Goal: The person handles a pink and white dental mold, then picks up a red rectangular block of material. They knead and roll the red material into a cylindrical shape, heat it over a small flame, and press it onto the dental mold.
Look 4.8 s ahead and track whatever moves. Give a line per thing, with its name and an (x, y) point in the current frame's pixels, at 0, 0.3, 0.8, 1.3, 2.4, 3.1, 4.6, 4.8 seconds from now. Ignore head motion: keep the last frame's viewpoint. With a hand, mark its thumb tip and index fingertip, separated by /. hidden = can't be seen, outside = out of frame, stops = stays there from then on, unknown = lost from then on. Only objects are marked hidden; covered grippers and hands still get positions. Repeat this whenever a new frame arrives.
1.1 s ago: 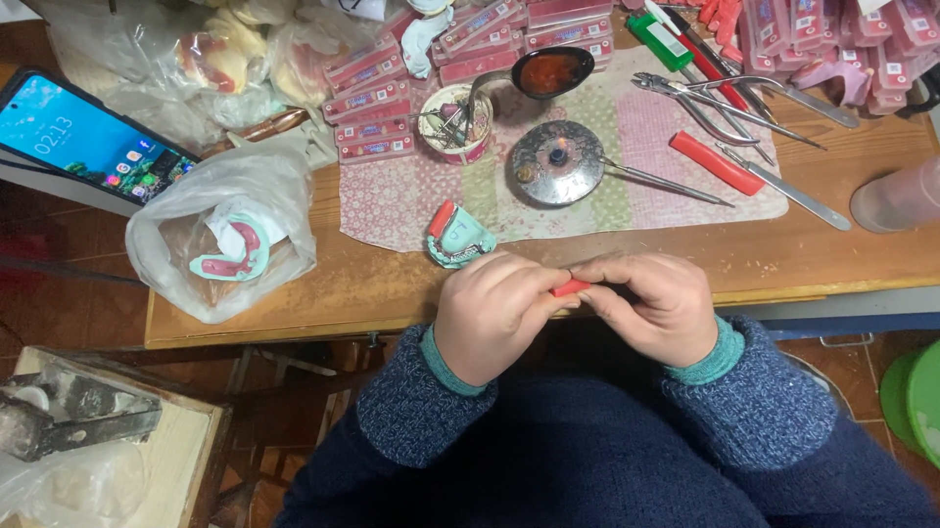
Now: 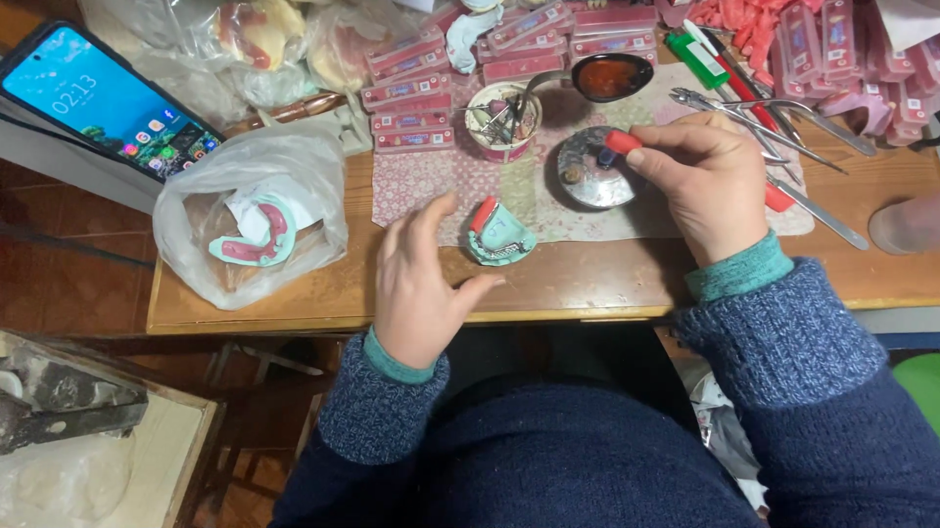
short red wax roll: (624, 144) (624, 145) (627, 148) (526, 256) (514, 258) (516, 261) (507, 268) (507, 268)
mint green dental mold with red wax rim: (501, 235) (499, 234) (505, 236) (502, 241) (504, 232) (507, 234) (493, 254) (494, 254)
left hand: (501, 274)/(444, 198) (503, 271)/(454, 179) (503, 272)/(460, 183) (505, 281)/(466, 187) (510, 261)/(505, 248) (510, 266)/(505, 253) (493, 306)/(471, 254) (477, 305)/(425, 233)
right hand: (628, 160)/(637, 130) (626, 163)/(636, 133) (628, 166)/(638, 138) (540, 264)/(536, 239) (524, 265)/(518, 243) (528, 270)/(516, 247) (522, 287)/(517, 230) (522, 284)/(519, 228)

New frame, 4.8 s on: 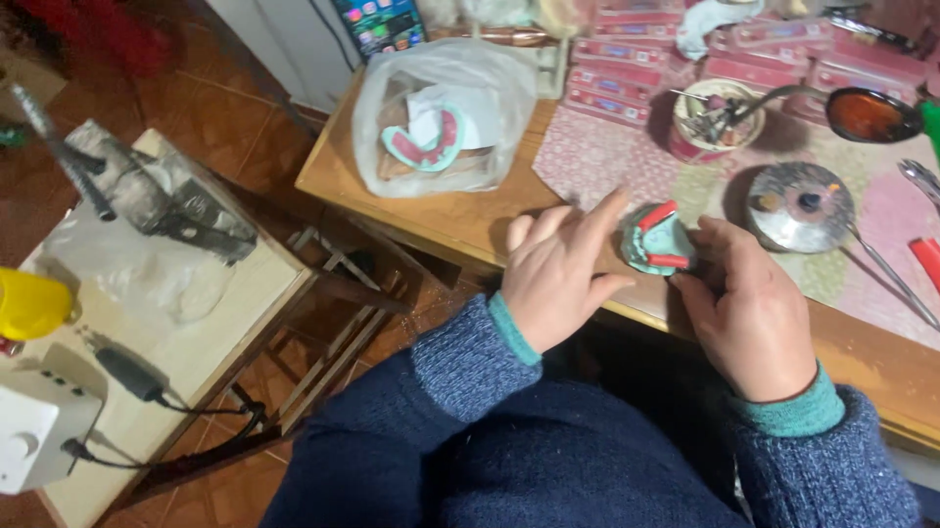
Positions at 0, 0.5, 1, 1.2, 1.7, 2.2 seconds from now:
short red wax roll: (668, 261) (655, 293) (419, 211) (414, 204) (412, 176) (456, 216)
mint green dental mold with red wax rim: (656, 242) (621, 275) (397, 223) (388, 211) (388, 183) (438, 213)
left hand: (629, 283)/(624, 192) (601, 328)/(589, 208) (402, 261)/(395, 196) (385, 239)/(385, 180) (389, 210)/(384, 147) (445, 255)/(430, 181)
right hand: (676, 281)/(706, 225) (669, 312)/(683, 251) (482, 258)/(478, 204) (440, 244)/(442, 175) (467, 279)/(499, 185) (907, 458)/outside

